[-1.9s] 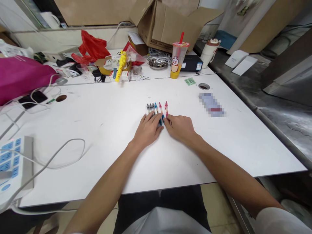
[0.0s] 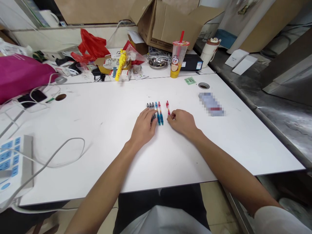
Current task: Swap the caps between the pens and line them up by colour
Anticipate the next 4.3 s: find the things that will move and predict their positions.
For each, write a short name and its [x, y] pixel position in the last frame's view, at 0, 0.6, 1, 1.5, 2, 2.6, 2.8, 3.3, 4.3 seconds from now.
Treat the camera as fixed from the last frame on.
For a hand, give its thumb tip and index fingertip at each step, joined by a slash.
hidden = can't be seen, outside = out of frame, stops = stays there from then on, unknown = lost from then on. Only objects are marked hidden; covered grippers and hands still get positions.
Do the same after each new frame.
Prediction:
red pen with red grip: [169, 110] [151, 113] [154, 115] [151, 114] [151, 115] [150, 115] [151, 114] [142, 112] [136, 110]
left hand: [156, 120]/[159, 112] [145, 108]/[147, 108] [148, 110]/[146, 112] [145, 110]/[143, 112] [144, 111]/[144, 113] [142, 113]/[145, 114] [139, 113]/[142, 113] [131, 113]/[132, 114] [131, 107]/[131, 109]
right hand: [170, 117]/[173, 122] [162, 117]/[164, 119] [161, 120]/[164, 127] [163, 116]/[165, 112] [163, 117]/[162, 114] [164, 116]/[162, 116] [165, 115]/[163, 113] [175, 106]/[176, 106] [169, 110]/[171, 118]

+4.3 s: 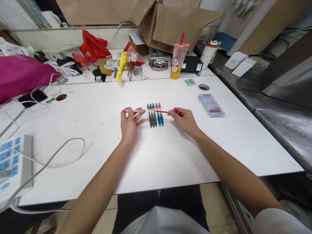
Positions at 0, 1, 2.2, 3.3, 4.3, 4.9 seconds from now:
red pen with red grip: [136, 111] [142, 112] [154, 116] [154, 116] [148, 119] [169, 111]
left hand: [131, 108]/[132, 110] [135, 108]/[135, 112] [148, 111]/[145, 115] [147, 110]/[145, 113] [145, 110]/[139, 104] [141, 109]/[148, 119]
right hand: [169, 111]/[171, 119] [169, 110]/[167, 117] [162, 121]/[159, 116] [162, 118]/[163, 124] [163, 119]/[165, 125] [168, 119]/[176, 127]

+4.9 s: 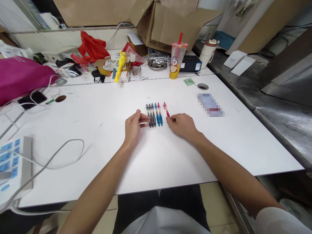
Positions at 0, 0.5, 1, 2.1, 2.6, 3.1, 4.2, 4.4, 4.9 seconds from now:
red pen with blue grip: [160, 114] [160, 114] [167, 113] [151, 115] [150, 115] [147, 113] [138, 112] [136, 112] [143, 113]
left hand: [139, 109]/[147, 119] [139, 112]/[149, 120] [140, 111]/[149, 119] [145, 109]/[146, 113] [144, 109]/[146, 113] [133, 108]/[137, 113] [130, 106]/[133, 111] [128, 106]/[132, 111] [136, 108]/[139, 112]
right hand: [167, 119]/[175, 127] [163, 126]/[159, 116] [166, 116]/[161, 112] [163, 117]/[162, 115] [162, 118]/[163, 109] [167, 112]/[168, 110] [166, 114]/[166, 116] [168, 114]/[167, 115] [166, 115]/[165, 116]

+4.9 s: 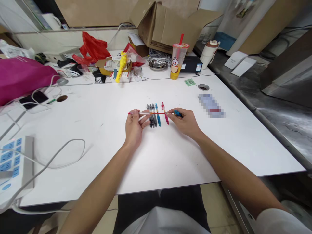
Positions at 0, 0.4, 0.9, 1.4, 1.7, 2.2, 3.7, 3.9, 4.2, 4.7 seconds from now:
red pen with blue grip: [144, 113] [145, 114] [148, 117] [152, 117] [152, 115] [145, 114] [163, 112] stops
blue pen with blue grip: [158, 115] [158, 115] [158, 115] [158, 115] [158, 115] [158, 115] [158, 115] [158, 115] [159, 112] [148, 114]
left hand: [137, 108]/[140, 112] [137, 108]/[140, 113] [141, 109]/[143, 113] [147, 111]/[147, 115] [147, 110]/[146, 114] [141, 110]/[132, 105] unknown
right hand: [166, 116]/[166, 116] [167, 115]/[164, 114] [165, 121]/[159, 117] [162, 121]/[162, 119] [163, 119]/[163, 120] [164, 117]/[162, 119] [161, 128]/[158, 119] [159, 127]/[154, 120] [161, 120]/[157, 118] [164, 122]/[159, 119]

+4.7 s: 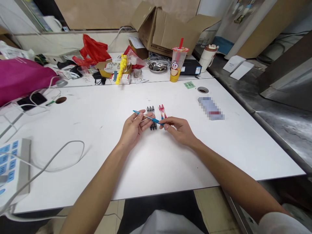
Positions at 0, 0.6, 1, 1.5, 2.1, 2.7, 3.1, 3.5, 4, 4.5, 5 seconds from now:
blue pen with blue grip: [148, 118] [152, 119] [152, 119] [152, 118] [141, 116] [144, 116] [134, 115] [137, 115] [139, 115] [139, 114] [142, 115]
left hand: [143, 112]/[145, 113] [147, 114]/[146, 117] [147, 114]/[146, 117] [144, 115]/[144, 118] [132, 114]/[133, 116] [138, 112]/[138, 114] [130, 111]/[131, 112] [134, 112]/[134, 112] [136, 111]/[136, 113] [136, 110]/[136, 114] [139, 112]/[139, 114]
right hand: [164, 125]/[160, 122] [160, 124]/[160, 125] [162, 123]/[163, 115] [162, 121]/[161, 119] [175, 111]/[175, 111] [166, 119]/[166, 119] [168, 118]/[167, 118] [168, 117]/[168, 122] [169, 116]/[167, 124] stops

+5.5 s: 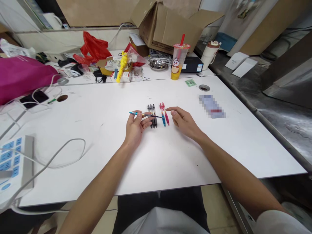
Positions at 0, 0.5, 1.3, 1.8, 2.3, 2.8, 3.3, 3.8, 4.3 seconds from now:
blue pen with blue grip: [145, 115] [147, 116] [153, 117] [150, 117] [148, 122] [151, 118] [160, 115] stops
black pen: [155, 116] [155, 116] [155, 116] [155, 116] [155, 116] [155, 116] [155, 116] [155, 115] [160, 105]
left hand: [142, 111]/[141, 114] [143, 112]/[141, 114] [149, 113]/[147, 115] [147, 113]/[147, 115] [146, 113]/[139, 108] [147, 113]/[139, 105] [145, 115]/[147, 114] [145, 115]/[148, 115] [144, 111]/[146, 112]
right hand: [172, 111]/[166, 113] [165, 122]/[161, 119] [163, 121]/[163, 120] [163, 120]/[163, 127] [166, 116]/[163, 123] [157, 136]/[150, 129] [160, 126]/[157, 123] [157, 126]/[152, 122] [172, 111]/[168, 108]

